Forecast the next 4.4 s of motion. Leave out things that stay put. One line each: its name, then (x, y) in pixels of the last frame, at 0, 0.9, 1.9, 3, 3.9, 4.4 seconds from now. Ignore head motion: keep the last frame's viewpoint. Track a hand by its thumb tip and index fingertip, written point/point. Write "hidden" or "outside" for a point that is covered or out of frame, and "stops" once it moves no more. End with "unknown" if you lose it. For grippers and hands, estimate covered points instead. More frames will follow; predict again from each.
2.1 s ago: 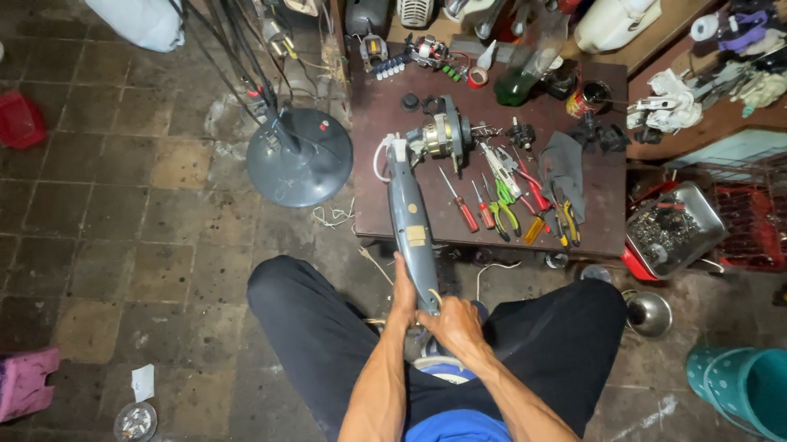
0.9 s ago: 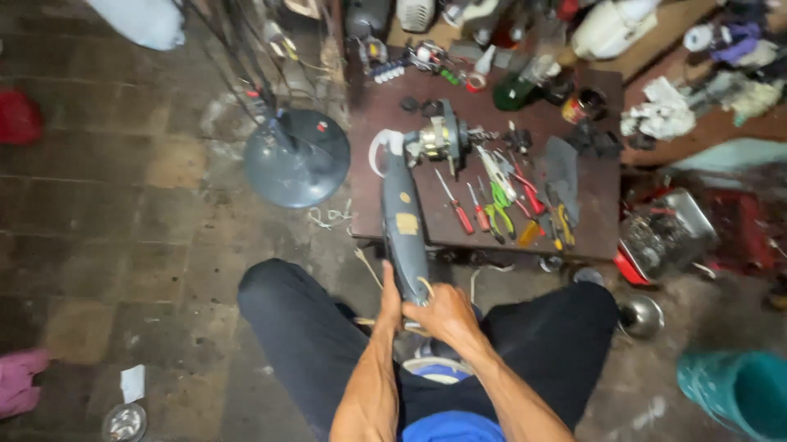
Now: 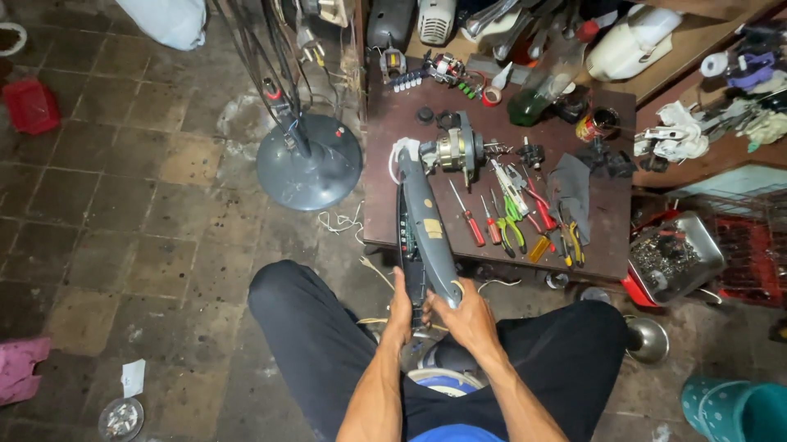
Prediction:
gray fan column cover with stickers: (427, 221) (434, 216) (421, 200) (414, 204) (402, 186) (400, 179)
dark fan column half with switches: (409, 255) (407, 255) (395, 239) (395, 238) (396, 239) (404, 233)
left hand: (394, 267)/(432, 295) (383, 276)/(431, 301) (378, 263)/(427, 272) (383, 254)/(417, 266) (383, 232)/(374, 225) (402, 210)/(398, 204)
right hand: (427, 295)/(449, 282) (448, 288)/(464, 275) (451, 263)/(466, 244) (448, 270)/(465, 255) (382, 218)/(387, 208) (398, 202)/(403, 190)

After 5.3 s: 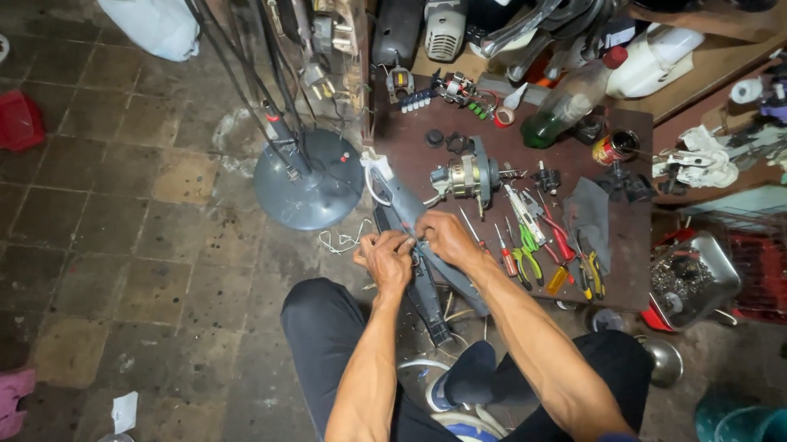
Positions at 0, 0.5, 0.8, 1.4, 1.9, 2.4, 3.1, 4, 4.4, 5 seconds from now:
gray fan column cover with stickers: (413, 211) (413, 211) (398, 202) (395, 193) (425, 214) stops
left hand: (412, 241)/(411, 240) (414, 241)/(409, 237) (407, 248)/(395, 240) (408, 252)/(396, 240) (412, 257)/(396, 237) (404, 260)/(393, 236) (408, 242)/(404, 244) (406, 244)/(402, 248) (405, 243)/(403, 245) (391, 250)/(379, 238)
right hand: (424, 230)/(417, 236) (421, 237)/(421, 229) (395, 227)/(396, 226) (385, 215)/(387, 218) (486, 221)/(491, 218) (404, 249)/(401, 246) (410, 236)/(412, 237) (407, 240)/(408, 239) (408, 239)/(412, 242) (422, 235)/(422, 223)

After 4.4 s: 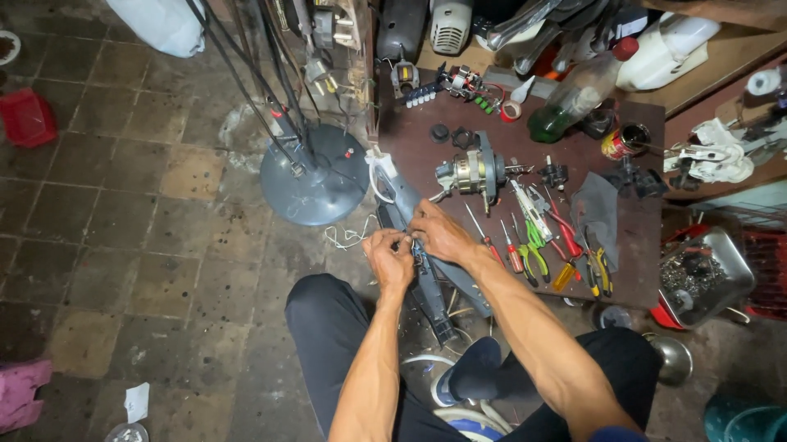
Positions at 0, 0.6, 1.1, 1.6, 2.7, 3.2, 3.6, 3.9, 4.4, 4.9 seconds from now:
gray fan column cover with stickers: (411, 205) (411, 205) (438, 236) (433, 238) stops
dark fan column half with switches: (419, 269) (417, 269) (413, 268) (402, 268) (407, 267) (406, 267) (403, 267) (404, 269) (405, 267) (400, 265)
yellow and black pliers: (596, 266) (596, 266) (596, 266) (596, 266) (596, 266) (595, 264) (600, 264) (605, 268) (624, 264) (454, 298)
left hand: (409, 240)/(407, 241) (396, 246)/(384, 234) (413, 263)/(398, 257) (414, 271)/(386, 269) (408, 267)/(396, 266) stops
right hand: (413, 235)/(417, 238) (427, 232)/(426, 220) (435, 271)/(436, 255) (435, 269)/(435, 255) (540, 247)/(541, 239) (600, 267)/(598, 257) (590, 291)/(603, 265) (598, 292)/(606, 266) (612, 266)/(607, 260) (448, 313)/(449, 316)

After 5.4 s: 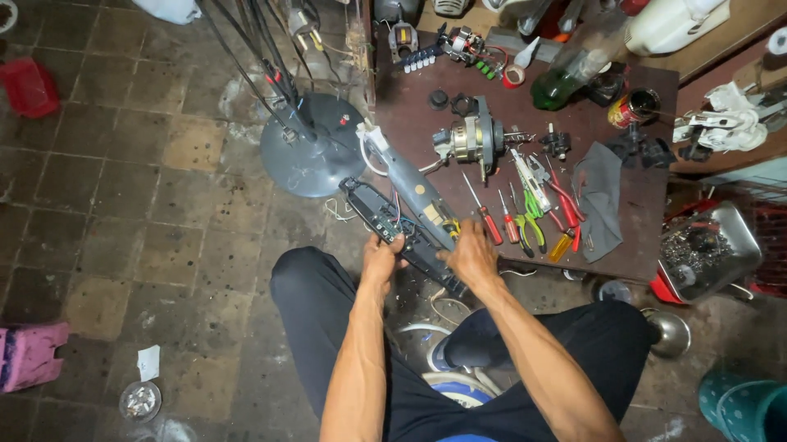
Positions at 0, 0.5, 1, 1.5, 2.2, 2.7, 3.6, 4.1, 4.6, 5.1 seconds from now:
yellow and black pliers: (451, 228) (467, 221) (468, 216) (462, 226) (423, 241) (428, 235) (424, 242) stops
right hand: (436, 260)/(458, 235) (451, 247)/(473, 225) (450, 246)/(470, 228) (453, 242)/(466, 232) (427, 256)/(433, 258) (429, 251)/(433, 253) (430, 255)/(441, 259) (428, 255)/(434, 257) (417, 255)/(431, 258) (410, 254)/(421, 265)

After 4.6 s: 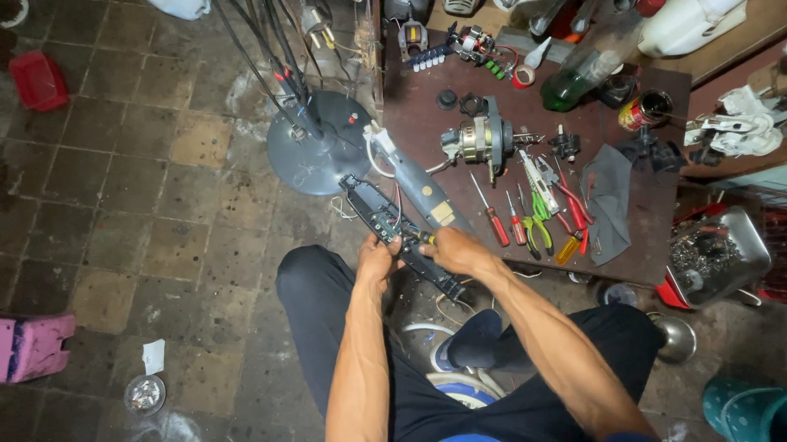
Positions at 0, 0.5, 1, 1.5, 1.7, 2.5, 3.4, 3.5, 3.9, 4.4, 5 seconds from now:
right hand: (423, 256)/(437, 259) (416, 254)/(427, 266) (416, 253)/(428, 252) (417, 253)/(429, 249) (415, 252)/(430, 254) (418, 251)/(427, 256) (418, 249)/(427, 259) (418, 250)/(426, 258) (416, 247)/(426, 256) (413, 247)/(429, 254) (410, 245)/(422, 261)

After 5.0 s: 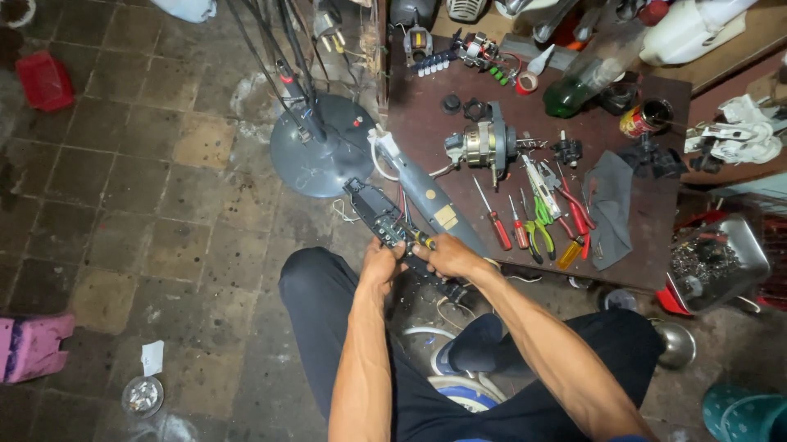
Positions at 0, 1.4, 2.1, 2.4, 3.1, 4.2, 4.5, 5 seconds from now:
gray fan column cover with stickers: (437, 207) (437, 207) (437, 207) (432, 214) (479, 227) (470, 232) (478, 237) (507, 233)
dark fan column half with switches: (402, 238) (402, 265) (403, 268) (402, 264) (425, 260) (471, 278) stops
yellow and black pliers: (423, 239) (559, 217) (574, 229) stops
white motor cable: (379, 168) (379, 168) (379, 168) (379, 168) (379, 168) (423, 158) (389, 166) (401, 191)
left hand: (404, 243)/(394, 233) (397, 255)/(389, 259) (402, 263)/(391, 267) (397, 261)/(389, 263) (421, 251)/(412, 248) (431, 162)/(434, 157) (366, 140)/(378, 147) (374, 175)/(381, 181)
right hand: (413, 249)/(425, 264) (539, 224)/(562, 221) (516, 228)/(537, 226) (443, 267)/(463, 227) (473, 301)/(509, 265) (471, 302)/(502, 262) (484, 307)/(510, 270) (491, 303)/(525, 272)

